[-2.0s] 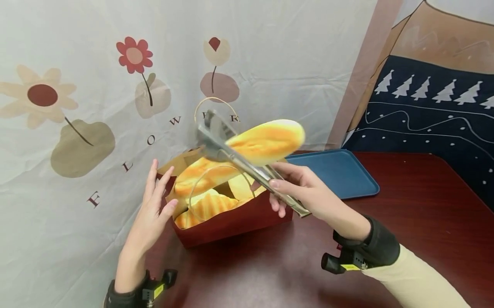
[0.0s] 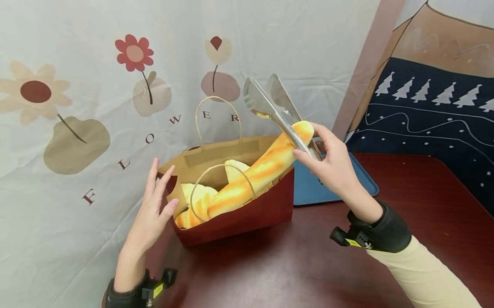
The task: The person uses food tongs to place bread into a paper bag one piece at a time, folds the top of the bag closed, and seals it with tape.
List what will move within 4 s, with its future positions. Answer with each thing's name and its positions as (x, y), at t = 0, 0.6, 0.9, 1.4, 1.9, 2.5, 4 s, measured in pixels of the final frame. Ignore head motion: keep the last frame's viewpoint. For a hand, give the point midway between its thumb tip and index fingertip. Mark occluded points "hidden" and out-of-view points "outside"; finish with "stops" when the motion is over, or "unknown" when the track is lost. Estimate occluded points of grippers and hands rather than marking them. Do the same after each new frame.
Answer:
metal food tongs: (287, 120) (316, 115) (332, 120) (370, 155) (348, 164) (273, 169) (327, 187)
long baguette bread: (259, 175) (265, 176) (265, 176) (265, 176) (263, 177) (252, 188) (254, 181)
right hand: (299, 139) (324, 127) (342, 137) (383, 169) (364, 177) (278, 174) (338, 192)

